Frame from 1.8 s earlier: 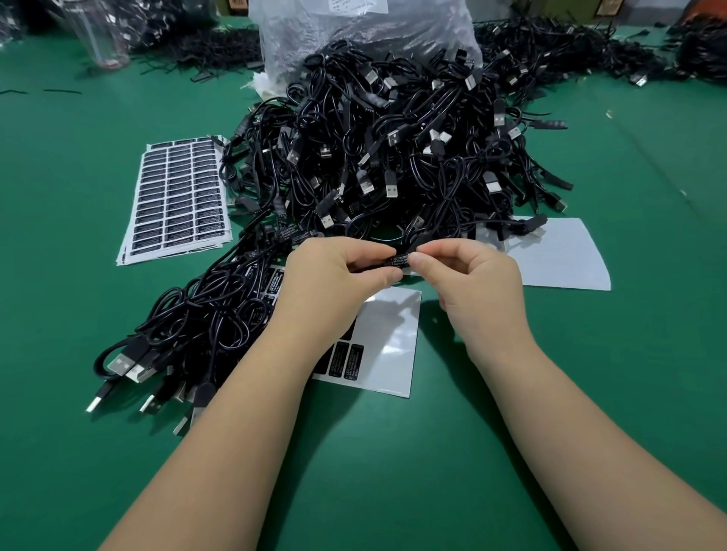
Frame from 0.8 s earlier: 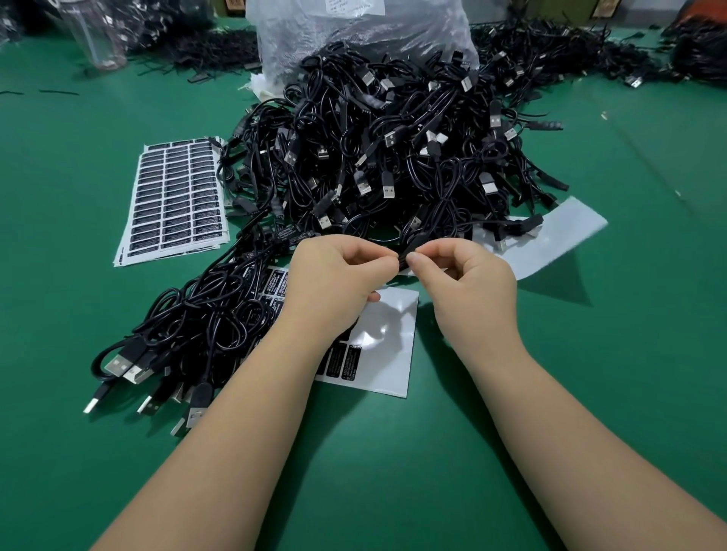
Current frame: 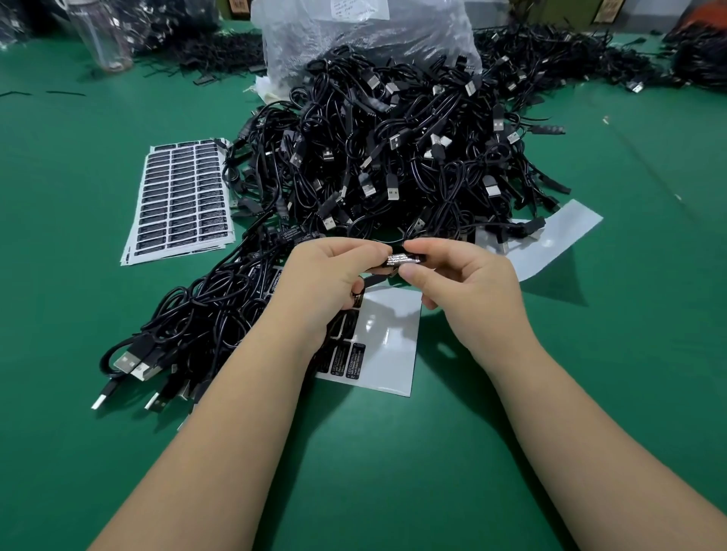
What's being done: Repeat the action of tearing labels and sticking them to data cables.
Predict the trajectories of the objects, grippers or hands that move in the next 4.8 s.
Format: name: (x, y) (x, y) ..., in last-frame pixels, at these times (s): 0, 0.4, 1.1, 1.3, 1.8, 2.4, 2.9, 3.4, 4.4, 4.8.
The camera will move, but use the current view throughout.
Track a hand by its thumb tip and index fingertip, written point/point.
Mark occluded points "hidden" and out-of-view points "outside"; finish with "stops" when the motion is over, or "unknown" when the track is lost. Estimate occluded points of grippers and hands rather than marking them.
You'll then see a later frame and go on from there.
black coiled USB cable: (373, 279) (392, 255) (383, 266) (380, 266) (245, 331) hidden hidden hidden hidden hidden
partly used white sheet of black labels: (350, 333) (350, 333) (350, 333) (350, 333) (323, 328) (328, 322) stops
left hand: (384, 247)/(392, 248) (398, 264)/(402, 242) (397, 268)/(402, 250) (379, 261)/(383, 272) (251, 247)/(241, 246) (352, 327)/(364, 287) (359, 362)/(363, 291) (353, 325)/(363, 292) (351, 339)/(360, 282) (349, 338)/(356, 281)
right hand: (401, 266)/(403, 242) (417, 254)/(411, 233) (411, 260)/(409, 252) (434, 247)/(418, 238) (336, 343)/(342, 309) (342, 354)/(338, 334) (346, 336)/(342, 318) (345, 327)/(340, 318) (355, 333)/(351, 326) (351, 351)/(350, 347)

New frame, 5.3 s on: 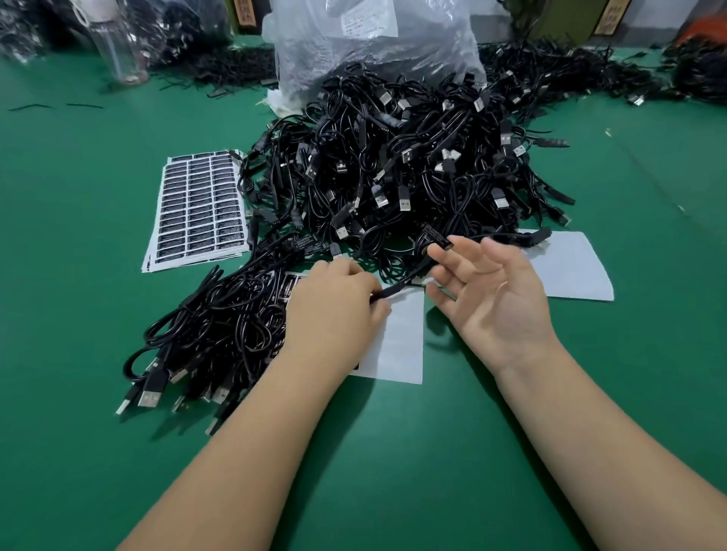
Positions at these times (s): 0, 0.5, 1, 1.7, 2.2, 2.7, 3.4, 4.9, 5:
black coiled USB cable: (411, 276) (391, 267) (350, 396) (345, 393) (343, 389) (344, 387) (341, 386) (341, 392) (341, 392)
small black printed label: (436, 237) (500, 244) (410, 267) (403, 282) (399, 287) (403, 283) (400, 285) (395, 291) (395, 293)
left hand: (390, 286)/(379, 273) (271, 207)/(299, 216) (398, 291)/(398, 265) (394, 296)/(391, 274) (396, 294)/(395, 270) (393, 293)/(391, 267) (391, 290)/(393, 270) (391, 295)/(393, 281) (392, 296)/(392, 283)
right hand: (476, 239)/(446, 242) (513, 253)/(493, 252) (425, 270)/(418, 262) (411, 278)/(409, 272) (408, 282)/(407, 280) (409, 280)/(410, 279) (407, 282)/(406, 280) (402, 281)/(405, 285) (401, 281)/(404, 286)

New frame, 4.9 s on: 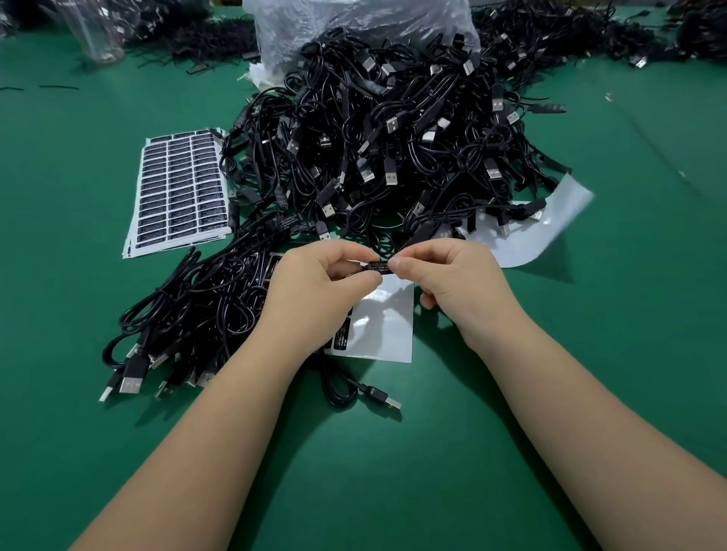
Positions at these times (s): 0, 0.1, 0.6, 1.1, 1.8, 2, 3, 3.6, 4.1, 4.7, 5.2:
black coiled USB cable: (329, 373) (329, 373) (332, 378) (332, 377) (335, 374) (339, 387) (371, 385) stops
small black printed label: (378, 267) (379, 268) (376, 270) (377, 272) (377, 258) (381, 256) (397, 261) stops
left hand: (378, 272)/(380, 258) (379, 273)/(379, 259) (374, 282)/(380, 268) (369, 284)/(377, 275) (365, 252)/(379, 263) (371, 263)/(384, 268) (390, 281)/(401, 259) (394, 276)/(396, 255) (393, 276)/(396, 258) (383, 263)/(397, 259) (388, 269)/(400, 260)
right hand: (390, 258)/(392, 262) (388, 257)/(391, 263) (383, 260)/(385, 268) (379, 260)/(389, 264) (386, 256)/(387, 231) (389, 254)/(388, 232) (399, 246)/(400, 249) (397, 247)/(407, 246) stops

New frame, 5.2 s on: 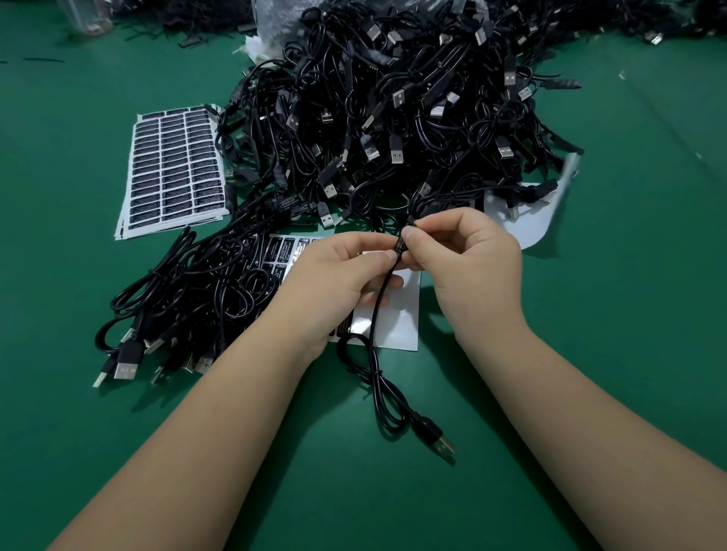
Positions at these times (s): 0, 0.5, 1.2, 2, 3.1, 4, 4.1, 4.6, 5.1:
left hand: (394, 252)/(407, 242) (394, 256)/(415, 243) (398, 257)/(410, 238) (385, 249)/(405, 251) (397, 266)/(410, 241) (396, 263)/(396, 238) (396, 262)/(396, 238) (396, 264)/(407, 239) (387, 248)/(407, 237)
right hand: (403, 231)/(413, 228) (408, 227)/(417, 225) (407, 229)/(415, 225) (391, 237)/(396, 234) (401, 228)/(405, 232) (398, 232)/(412, 228) (398, 233)/(411, 230) (397, 237)/(408, 233) (389, 234)/(394, 235)

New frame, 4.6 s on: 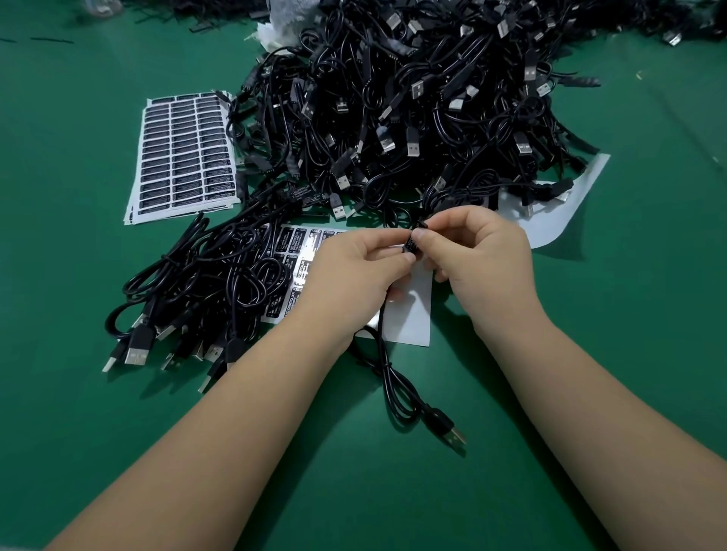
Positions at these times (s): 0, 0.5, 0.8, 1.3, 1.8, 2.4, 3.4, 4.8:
left hand: (410, 258)/(422, 233) (401, 242)/(423, 231) (405, 246)/(422, 230) (408, 246)/(432, 231) (407, 249)/(430, 231) (399, 241)/(414, 216) (396, 245)/(402, 221) (405, 253)/(427, 226)
right hand: (411, 231)/(424, 227) (405, 227)/(409, 229) (417, 219)/(421, 226) (421, 225)/(424, 230) (421, 226)/(425, 230) (440, 227)/(439, 208) (412, 232)/(408, 229) (421, 227)/(426, 209)

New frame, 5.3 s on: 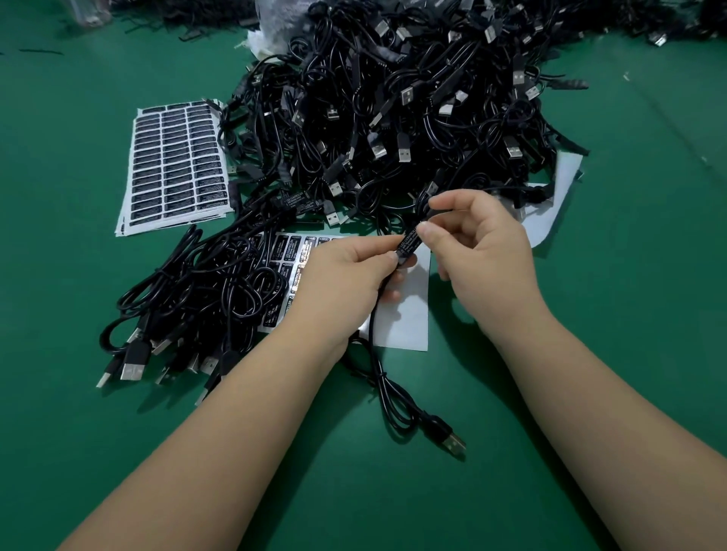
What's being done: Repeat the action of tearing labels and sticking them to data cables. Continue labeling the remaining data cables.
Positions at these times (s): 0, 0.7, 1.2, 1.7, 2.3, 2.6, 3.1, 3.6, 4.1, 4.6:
black coiled USB cable: (379, 377) (378, 379) (377, 382) (379, 382) (379, 380) (377, 375) (382, 374) (234, 270) (225, 289) (225, 289)
small black printed label: (408, 245) (410, 251) (405, 255) (403, 246) (409, 235) (403, 244) (422, 237) hidden hidden hidden
left hand: (391, 258)/(412, 237) (400, 253)/(419, 240) (397, 258)/(404, 229) (391, 254)/(396, 228) (406, 254)/(420, 221) (406, 255)/(416, 230) (405, 261)/(423, 260) (247, 141)/(262, 166) (353, 225)/(336, 155) (411, 281)/(403, 241)
right hand: (419, 221)/(428, 201) (413, 234)/(419, 211) (410, 243)/(414, 216) (445, 224)/(425, 215) (392, 244)/(405, 223) (410, 225)/(410, 220) (403, 247)/(405, 215) (407, 246)/(393, 233) (464, 231)/(455, 187) (450, 234)/(432, 210)

